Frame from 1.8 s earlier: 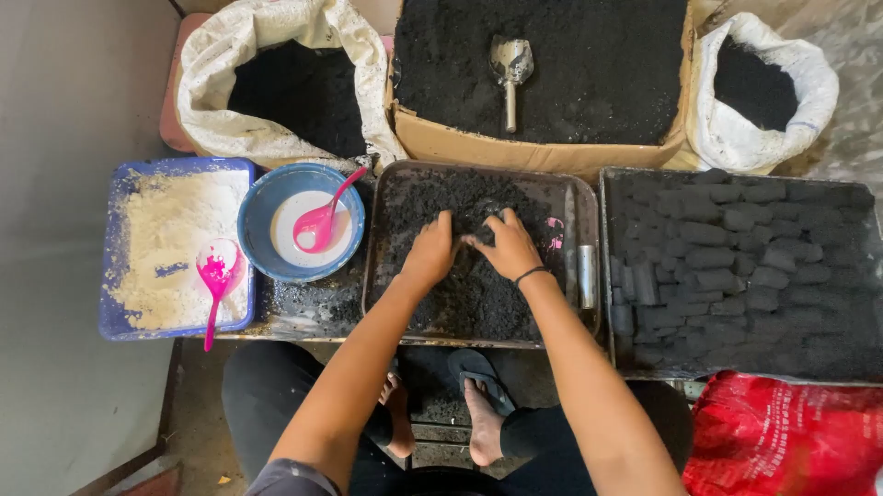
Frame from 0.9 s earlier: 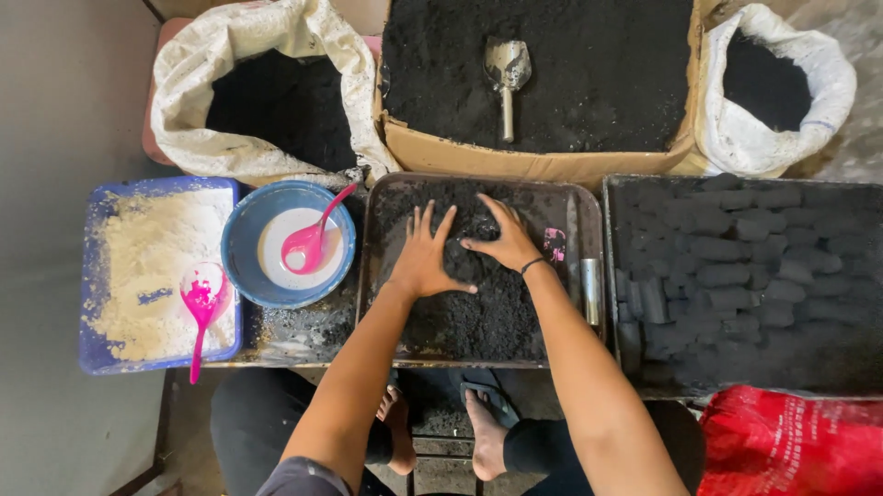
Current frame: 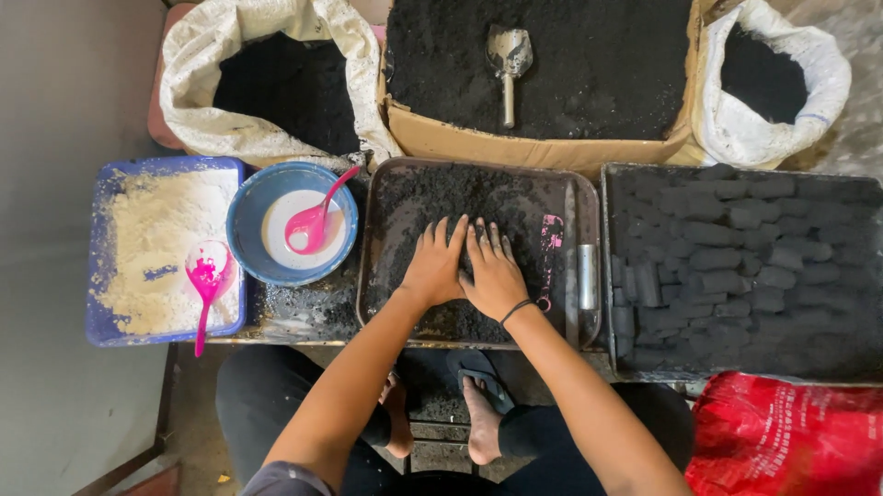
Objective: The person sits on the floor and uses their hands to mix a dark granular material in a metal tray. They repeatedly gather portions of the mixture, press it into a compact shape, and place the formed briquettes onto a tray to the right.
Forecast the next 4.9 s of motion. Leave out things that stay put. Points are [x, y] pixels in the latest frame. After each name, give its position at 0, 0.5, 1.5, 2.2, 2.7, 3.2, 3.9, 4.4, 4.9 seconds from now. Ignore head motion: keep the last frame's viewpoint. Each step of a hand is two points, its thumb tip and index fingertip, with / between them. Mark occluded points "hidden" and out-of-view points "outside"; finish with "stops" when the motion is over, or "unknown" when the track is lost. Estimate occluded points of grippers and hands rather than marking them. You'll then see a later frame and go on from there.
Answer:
left hand: [474, 290]/[465, 217] [481, 275]/[465, 218] [455, 253]/[449, 211] [455, 292]/[450, 224] [448, 273]/[444, 240] [443, 279]/[442, 218] [470, 264]/[456, 215] [449, 261]/[450, 232] [436, 248]/[435, 225]
right hand: [460, 273]/[470, 230] [457, 242]/[472, 209] [484, 237]/[486, 216] [474, 298]/[489, 231] [491, 270]/[484, 235] [491, 278]/[480, 217] [465, 282]/[462, 216] [474, 265]/[470, 234] [491, 245]/[493, 229]

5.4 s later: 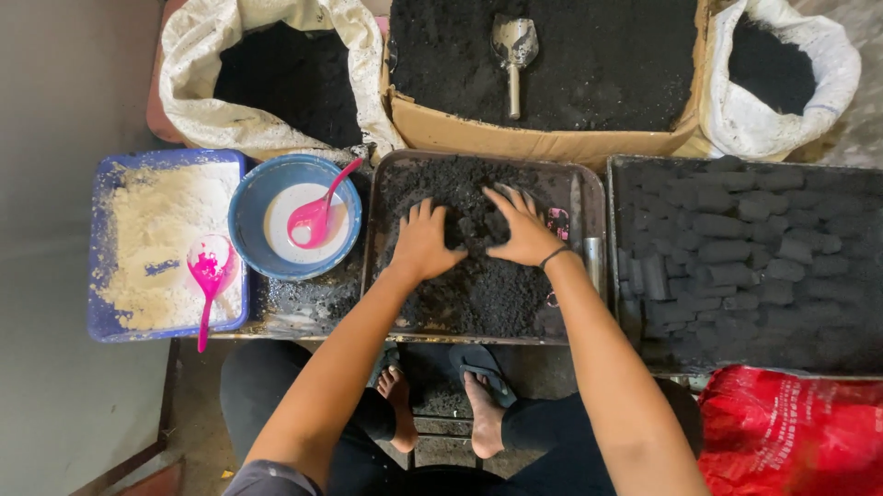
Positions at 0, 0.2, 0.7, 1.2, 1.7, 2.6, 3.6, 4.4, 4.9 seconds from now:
left hand: [468, 253]/[444, 211] [474, 256]/[464, 185] [457, 232]/[460, 223] [472, 228]/[454, 212] [463, 233]/[457, 223] [462, 243]/[453, 220] [442, 322]/[421, 235] [453, 279]/[453, 216] [440, 274]/[451, 221]
right hand: [486, 252]/[485, 194] [470, 259]/[467, 189] [487, 236]/[476, 215] [490, 235]/[496, 200] [496, 234]/[493, 225] [493, 241]/[494, 221] [490, 322]/[514, 235] [480, 288]/[476, 214] [483, 276]/[476, 219]

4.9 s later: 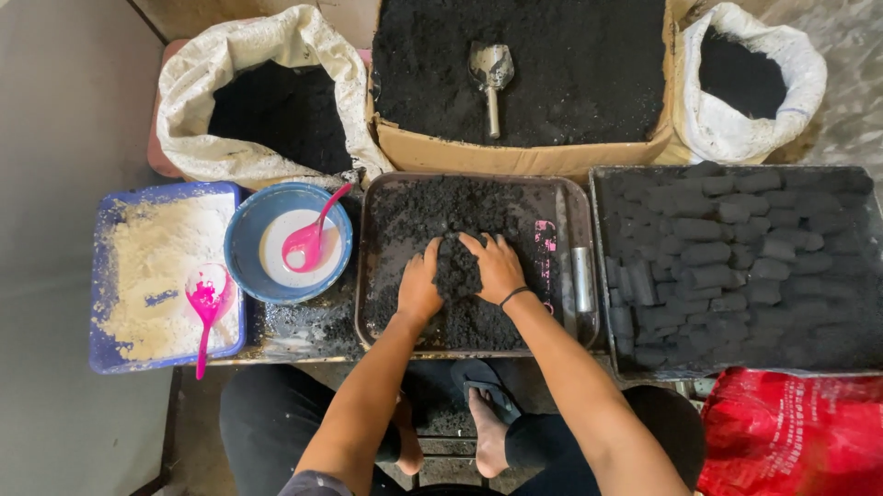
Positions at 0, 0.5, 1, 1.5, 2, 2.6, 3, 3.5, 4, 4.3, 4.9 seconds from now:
left hand: [430, 287]/[438, 236] [425, 270]/[435, 229] [438, 252]/[428, 226] [434, 245]/[429, 224] [447, 248]/[452, 224] [441, 247]/[437, 222] [429, 243]/[429, 224] [444, 322]/[411, 249] [463, 335]/[417, 255] [456, 325]/[430, 241] [442, 293]/[437, 241]
right hand: [472, 287]/[462, 232] [472, 266]/[462, 234] [469, 266]/[467, 230] [474, 247]/[467, 225] [478, 252]/[469, 223] [484, 261]/[470, 227] [469, 241]/[475, 238] [495, 326]/[496, 248] [473, 328]/[507, 255] [473, 317]/[498, 243] [482, 281]/[484, 236]

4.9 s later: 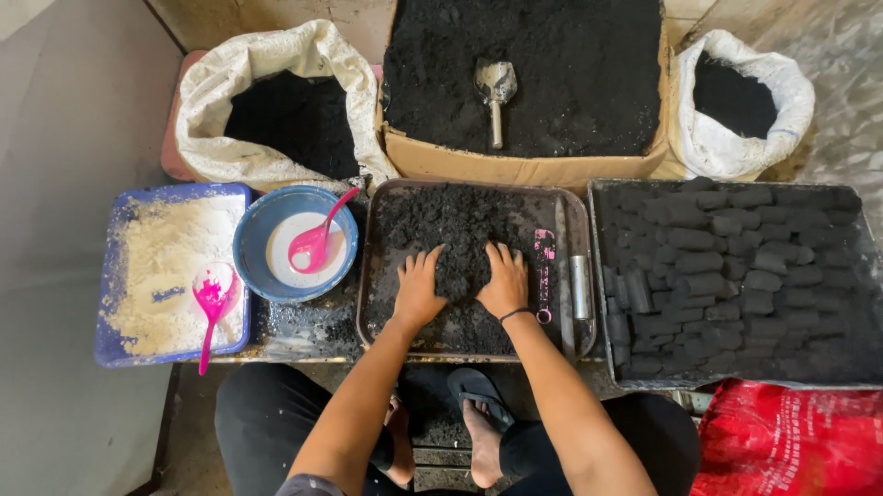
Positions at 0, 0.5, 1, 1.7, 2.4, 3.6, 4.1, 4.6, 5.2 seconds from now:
left hand: [444, 297]/[440, 246] [425, 276]/[427, 248] [452, 260]/[444, 234] [452, 262]/[444, 226] [460, 258]/[457, 223] [475, 246]/[447, 189] [464, 283]/[462, 227] [453, 288]/[450, 237] [445, 269]/[447, 243]
right hand: [482, 287]/[486, 243] [485, 274]/[487, 251] [493, 257]/[496, 239] [480, 250]/[484, 230] [479, 254]/[463, 216] [452, 214]/[462, 189] [462, 277]/[466, 235] [464, 283]/[467, 240] [483, 266]/[482, 242]

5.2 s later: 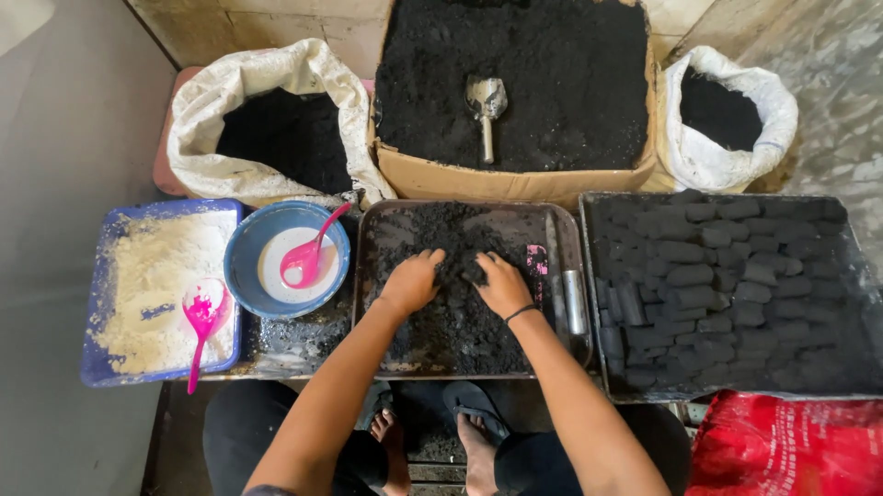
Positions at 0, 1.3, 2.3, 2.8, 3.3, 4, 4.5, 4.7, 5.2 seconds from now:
damp black charcoal mixture: [457, 285] [455, 285] [465, 288] [461, 271] [456, 267] stops
left hand: [438, 285]/[440, 258] [431, 271]/[420, 250] [456, 273]/[451, 250] [434, 218]/[430, 216] [449, 212]/[450, 207] [453, 268]/[448, 244] [435, 301]/[403, 248] [468, 302]/[430, 244] [465, 291]/[445, 250]
right hand: [476, 282]/[475, 258] [487, 275]/[483, 255] [487, 280]/[476, 250] [495, 223]/[497, 213] [464, 225]/[459, 217] [455, 267]/[448, 242] [477, 312]/[509, 256] [457, 318]/[489, 246] [448, 312]/[460, 249]

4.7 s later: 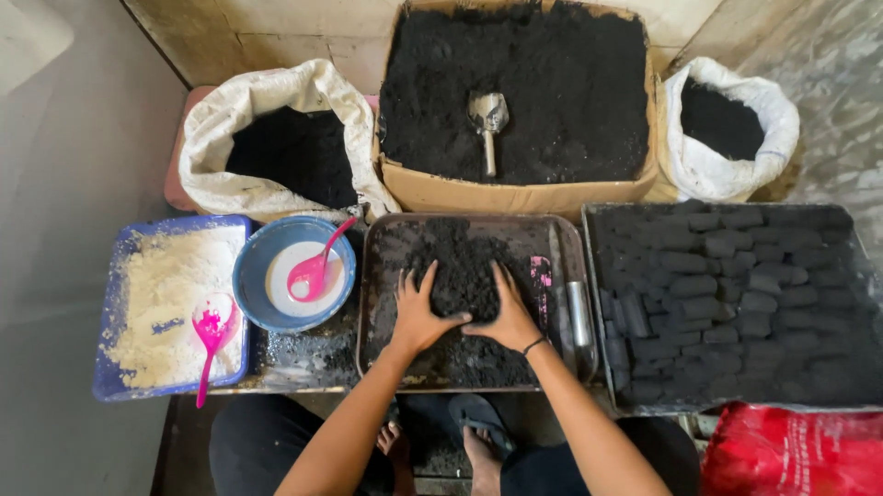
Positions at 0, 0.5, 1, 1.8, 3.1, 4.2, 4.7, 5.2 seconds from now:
damp black charcoal mixture: [464, 287] [458, 288] [457, 289] [458, 298] [460, 304] [465, 304] stops
left hand: [473, 319]/[436, 261] [471, 307]/[451, 267] [451, 293]/[449, 263] [442, 292]/[439, 256] [446, 291]/[444, 275] [445, 284]/[447, 266] [444, 280]/[449, 261] [471, 301]/[461, 261]
right hand: [462, 335]/[494, 262] [454, 328]/[465, 265] [452, 311]/[468, 268] [468, 295]/[476, 275] [476, 298]/[474, 279] [479, 289]/[484, 289] [494, 284]/[490, 270] [489, 292]/[490, 268]

